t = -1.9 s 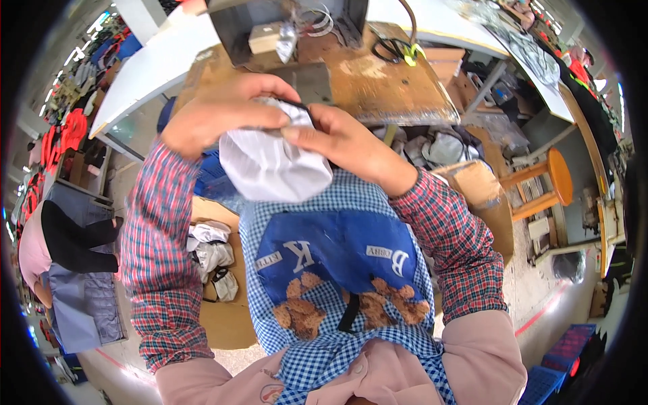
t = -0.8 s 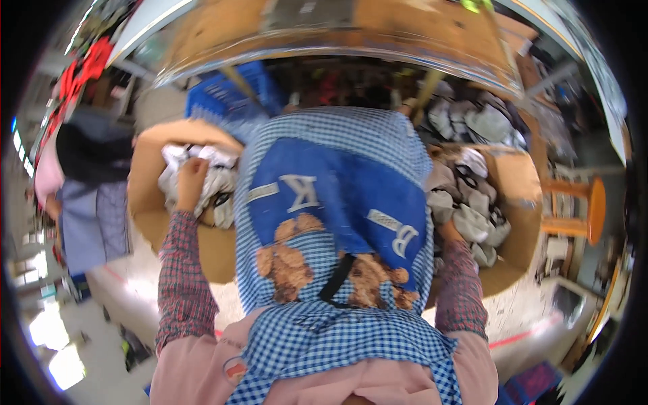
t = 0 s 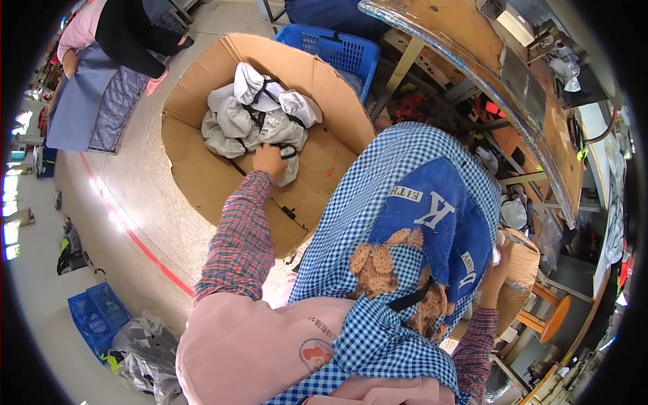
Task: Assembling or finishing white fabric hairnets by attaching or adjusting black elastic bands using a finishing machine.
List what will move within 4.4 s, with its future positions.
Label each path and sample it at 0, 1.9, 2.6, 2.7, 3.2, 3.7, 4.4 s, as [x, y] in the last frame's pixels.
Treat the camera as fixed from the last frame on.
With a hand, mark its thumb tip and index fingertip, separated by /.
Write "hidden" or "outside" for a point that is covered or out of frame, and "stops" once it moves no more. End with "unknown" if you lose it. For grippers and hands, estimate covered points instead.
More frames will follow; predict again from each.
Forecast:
white hairnet with black elastic: [286, 165] [408, 219] [458, 170] [460, 150] [493, 74] [505, 68] [504, 68]
left hand: [281, 161]/[277, 154] [444, 201]/[443, 196] [480, 150]/[483, 143] [485, 129]/[486, 128] [507, 74]/[501, 63] [534, 62]/[519, 63] [522, 70]/[517, 60]
right hand: [496, 254]/[504, 244] [470, 219]/[470, 195] [513, 173]/[517, 168] [521, 162]/[523, 160] [543, 99]/[535, 97] [550, 87]/[541, 86] [554, 87]/[545, 86]

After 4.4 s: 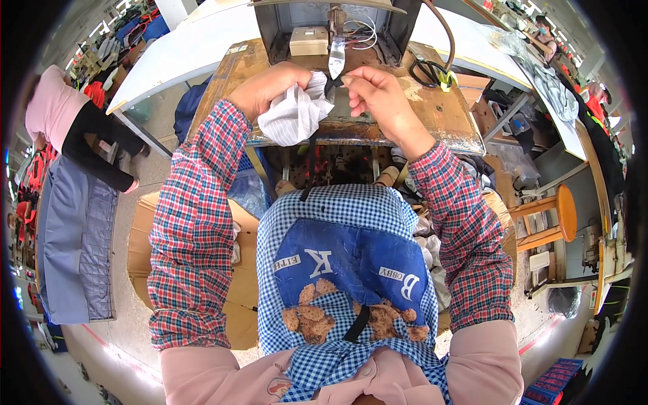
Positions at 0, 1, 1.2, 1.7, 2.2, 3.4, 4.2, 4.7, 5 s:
white hairnet with black elastic: [296, 111] [298, 172] [311, 175] [310, 190] [290, 201] [307, 126] [310, 125] [277, 146] [269, 152]
left hand: [312, 96]/[304, 93] [318, 144]/[331, 146] [318, 155]/[319, 131] [303, 185]/[312, 167] [311, 168]/[319, 162] [324, 89]/[321, 87] [322, 86]/[326, 93] [292, 104]/[297, 102] [286, 108]/[291, 105]
right hand: [346, 79]/[341, 86] [344, 132]/[335, 141] [343, 142]/[339, 153] [332, 168]/[330, 175] [340, 150]/[339, 161] [343, 78]/[337, 85] [344, 76]/[339, 83] [348, 121]/[343, 137] [357, 141]/[343, 150]

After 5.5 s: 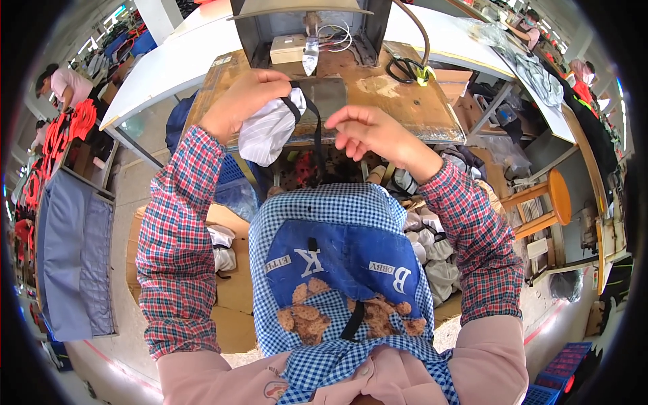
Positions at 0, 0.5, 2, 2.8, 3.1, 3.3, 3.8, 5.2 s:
white hairnet with black elastic: hidden hidden [210, 236] [210, 237] [240, 223] [260, 221] [291, 271] [284, 177]
left hand: [287, 90]/[291, 89] [296, 89]/[295, 95] [184, 245]/[185, 248] [193, 234]/[197, 235] [216, 215]/[222, 212] [238, 217]/[243, 212] [313, 261]/[305, 222] [291, 149]/[300, 148]
right hand: [341, 127]/[329, 129] [312, 95]/[308, 94] [466, 215]/[467, 200] [334, 228]/[330, 212] [277, 251]/[269, 231] [292, 245]/[284, 230] [313, 238]/[299, 230] [328, 143]/[329, 137]

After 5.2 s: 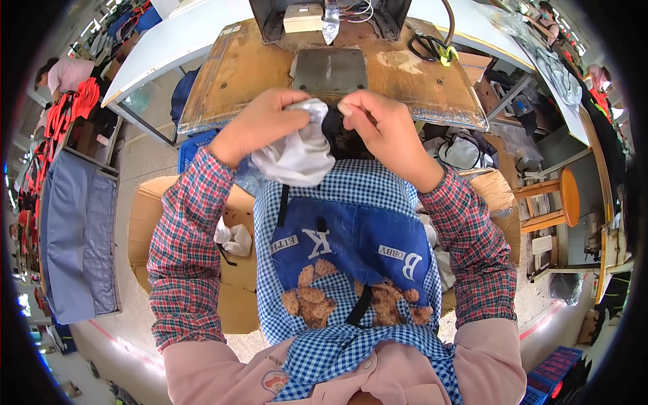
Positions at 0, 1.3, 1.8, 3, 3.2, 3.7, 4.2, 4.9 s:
white hairnet with black elastic: [297, 150] [296, 79] [298, 81] [307, 161] [299, 197] [296, 173] [298, 113] [305, 99]
left hand: [306, 120]/[315, 119] [304, 66]/[298, 66] [299, 60]/[314, 55] [300, 160]/[304, 130] [301, 177]/[311, 164] [314, 142]/[314, 141] [313, 71]/[318, 71] [312, 55]/[321, 58]
right hand: [347, 115]/[348, 109] [344, 47]/[341, 50] [345, 45]/[341, 53] [319, 146]/[325, 152] [330, 151]/[331, 159] [340, 128]/[342, 139] [339, 65]/[337, 73] [339, 49]/[337, 57]

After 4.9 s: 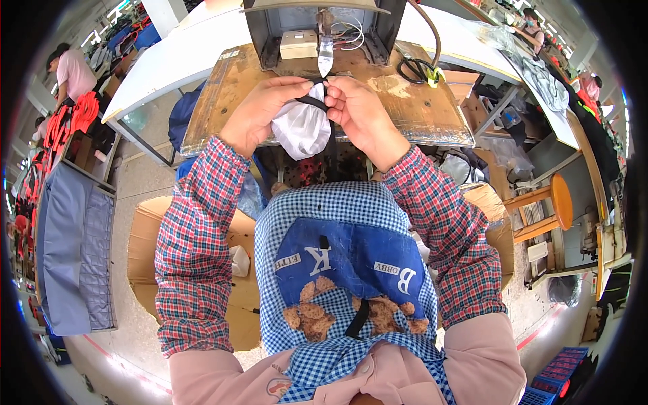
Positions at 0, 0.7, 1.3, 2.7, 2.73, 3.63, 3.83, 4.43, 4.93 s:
white hairnet with black elastic: [302, 126] [304, 123] [306, 122] [303, 147] [300, 146] [292, 117] [294, 121] [461, 208] hidden
left hand: [308, 85]/[316, 87] [308, 80]/[314, 81] [308, 80]/[314, 82] [317, 107]/[321, 107] [317, 106]/[321, 106] [309, 79]/[308, 80] [313, 81]/[312, 82] [222, 200]/[228, 196] [239, 263]/[233, 268]
right hand: [332, 79]/[330, 86] [332, 75]/[331, 82] [334, 73]/[331, 79] [351, 127]/[348, 118] [346, 125]/[342, 116] [357, 147]/[352, 137] [356, 150]/[353, 134] [469, 203]/[466, 188] [440, 204]/[444, 186]

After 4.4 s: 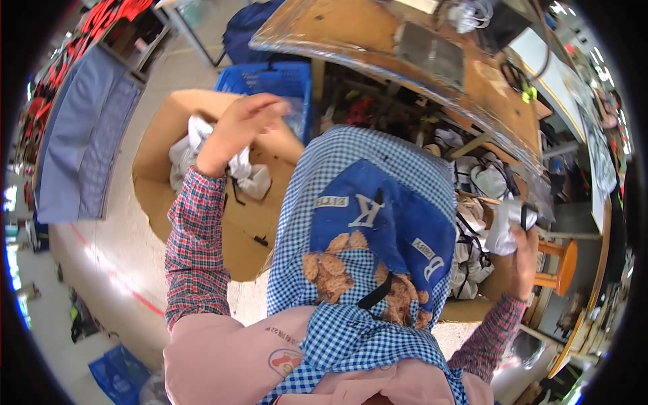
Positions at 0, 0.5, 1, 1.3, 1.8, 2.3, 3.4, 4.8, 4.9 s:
white hairnet with black elastic: [254, 182] [258, 185] [266, 159] [338, 195] [373, 219] [347, 223] [406, 54] [413, 29] [416, 30]
left hand: [280, 109]/[287, 108] [255, 185]/[246, 189] [253, 148]/[256, 139] [324, 167]/[328, 155] [381, 213]/[391, 163] [374, 212]/[378, 199] [422, 43]/[424, 53] [421, 26]/[425, 28] [425, 24]/[426, 29]
right hand: [519, 225]/[518, 209] [490, 211]/[499, 196] [421, 188]/[428, 165] [377, 192]/[382, 162] [394, 184]/[394, 177] [405, 197]/[403, 180] [461, 61]/[454, 62] [465, 38]/[457, 43] [466, 39]/[458, 43]

